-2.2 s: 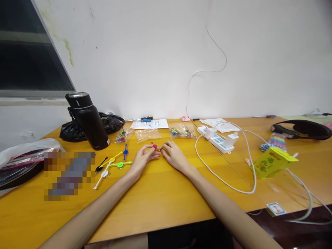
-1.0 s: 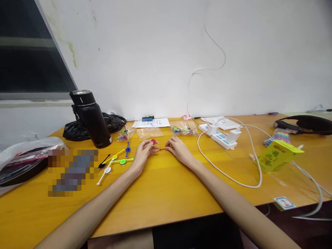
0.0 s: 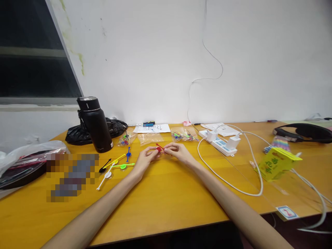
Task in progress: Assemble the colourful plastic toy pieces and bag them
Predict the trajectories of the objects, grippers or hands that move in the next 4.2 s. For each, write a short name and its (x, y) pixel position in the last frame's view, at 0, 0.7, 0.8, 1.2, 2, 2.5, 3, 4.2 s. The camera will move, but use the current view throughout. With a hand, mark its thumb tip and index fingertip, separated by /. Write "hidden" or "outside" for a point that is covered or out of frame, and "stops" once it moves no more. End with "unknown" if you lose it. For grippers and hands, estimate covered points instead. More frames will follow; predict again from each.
red toy disc piece: (159, 149) (160, 150) (160, 150) (160, 149) (155, 147) (119, 179) (116, 182) (115, 181)
thin red toy stick: (161, 147) (158, 150) (158, 149) (158, 149) (154, 147) (118, 182) (115, 184) (114, 183)
left hand: (160, 150)/(159, 149) (161, 151)/(162, 151) (162, 152)/(162, 151) (164, 153)/(165, 151) (156, 147)/(157, 149) (119, 179)/(119, 177) (115, 178)/(116, 178) (152, 146)/(150, 133)

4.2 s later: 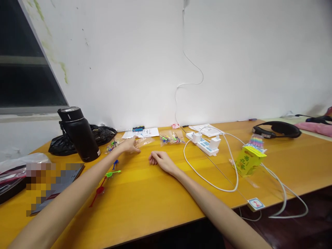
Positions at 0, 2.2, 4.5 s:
red toy disc piece: (100, 190) (100, 190) (108, 148)
thin red toy stick: (99, 192) (99, 192) (106, 151)
green toy stick with disc: (109, 174) (113, 170) (143, 157)
clear plastic bag: (144, 142) (155, 152) (147, 152)
left hand: (140, 151)/(138, 138) (148, 158)/(145, 151) (146, 158)/(142, 150)
right hand: (152, 151)/(151, 159) (123, 167)/(122, 168) (117, 144)/(114, 146)

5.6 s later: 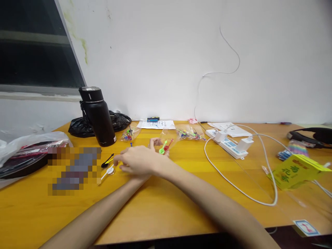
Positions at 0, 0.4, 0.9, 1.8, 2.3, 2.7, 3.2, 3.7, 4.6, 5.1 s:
red toy disc piece: (162, 146) (169, 148) (167, 149) (166, 146) (166, 146) (165, 146) (165, 146) (165, 143) (167, 146) (166, 148)
white toy stick with disc: (110, 170) (109, 179) (131, 143) (159, 147) (160, 146) stops
blue toy stick with disc: (131, 145) (131, 145) (131, 145) (131, 145) (131, 148) (130, 146) (174, 112) (167, 131) (162, 145) (160, 152)
clear plastic bag: (168, 144) (168, 144) (164, 151) (165, 142) (164, 142) (164, 141) (164, 141) (163, 143) (164, 143) (165, 145)
right hand: (122, 166)/(117, 166) (112, 180)/(106, 184) (134, 136)/(131, 139) (173, 117)/(168, 119) (139, 157)/(134, 158) (138, 144)/(135, 147) (184, 103)/(181, 104) (173, 121)/(169, 123) (163, 116)/(157, 118) (133, 156)/(133, 157)

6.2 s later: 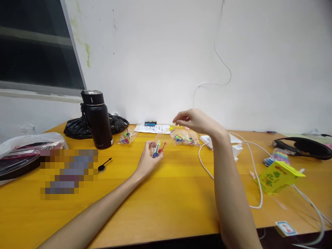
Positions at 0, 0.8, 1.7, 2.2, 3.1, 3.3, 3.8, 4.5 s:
yellow toy stick with disc: (172, 127) (159, 148) (159, 147) (159, 146) (158, 145) hidden hidden hidden
black toy stick with disc: (102, 167) (102, 167) (121, 148) (180, 119) (154, 151) (152, 151) (160, 153) (164, 164)
clear plastic bag: (159, 147) (160, 148) (158, 148) (158, 147) (157, 146) (155, 147) (159, 153) (161, 162)
right hand: (178, 123)/(174, 125) (116, 160)/(108, 159) (136, 146)/(126, 151) (186, 119)/(184, 124) (163, 135)/(164, 138) (162, 139)/(159, 142) (167, 136)/(163, 139) (168, 143)/(167, 144)

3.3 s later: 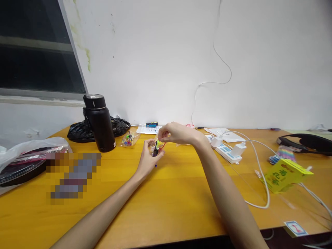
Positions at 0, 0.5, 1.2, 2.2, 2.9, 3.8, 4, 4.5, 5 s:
black toy stick with disc: (155, 152) (163, 154) (168, 165) (166, 165) (168, 163) hidden hidden hidden hidden
clear plastic bag: (158, 148) (162, 155) (166, 163) (164, 165) (165, 163) (191, 128) (190, 132) (192, 135) (192, 135)
left hand: (164, 151)/(155, 142) (160, 146)/(161, 138) (164, 149)/(163, 147) (160, 145)/(161, 146) (166, 157)/(165, 149) (151, 141)/(154, 142) (152, 141)/(154, 142) (153, 142)/(155, 143) (149, 143)/(150, 141)
right hand: (164, 140)/(161, 143) (169, 137)/(166, 140) (171, 144)/(170, 145) (170, 148)/(167, 145) (172, 144)/(171, 144) (189, 132)/(189, 133) (193, 133)/(194, 137) (194, 134)/(193, 130) (174, 158)/(169, 158)

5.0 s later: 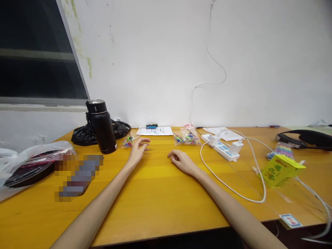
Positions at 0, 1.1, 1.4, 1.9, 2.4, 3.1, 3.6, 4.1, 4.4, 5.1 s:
clear bag of loose toy parts: (128, 142) (160, 155) (160, 154) (160, 150) (160, 151) (160, 150) (155, 145) (153, 145) (156, 146) (163, 154)
green toy disc piece: hidden hidden hidden (165, 148) (163, 149) (166, 148) (175, 143) (167, 156) (168, 155) hidden
white toy stick with disc: hidden hidden hidden hidden hidden hidden (178, 147) (170, 161) (169, 159) hidden
left hand: (149, 144)/(150, 141) (154, 164)/(156, 149) (157, 162)/(158, 147) (160, 155)/(158, 141) (161, 154)/(159, 140) (163, 155)/(161, 140) (152, 145)/(151, 135) (148, 142)/(148, 133) (151, 144)/(152, 135) (158, 149)/(162, 142)
right hand: (173, 158)/(169, 158) (172, 154)/(169, 152) (171, 156)/(169, 152) (173, 154)/(168, 149) (170, 157)/(166, 151) (171, 153)/(168, 150) (179, 145)/(178, 144) (172, 157)/(169, 157) (176, 149)/(172, 149) (170, 159)/(164, 147)

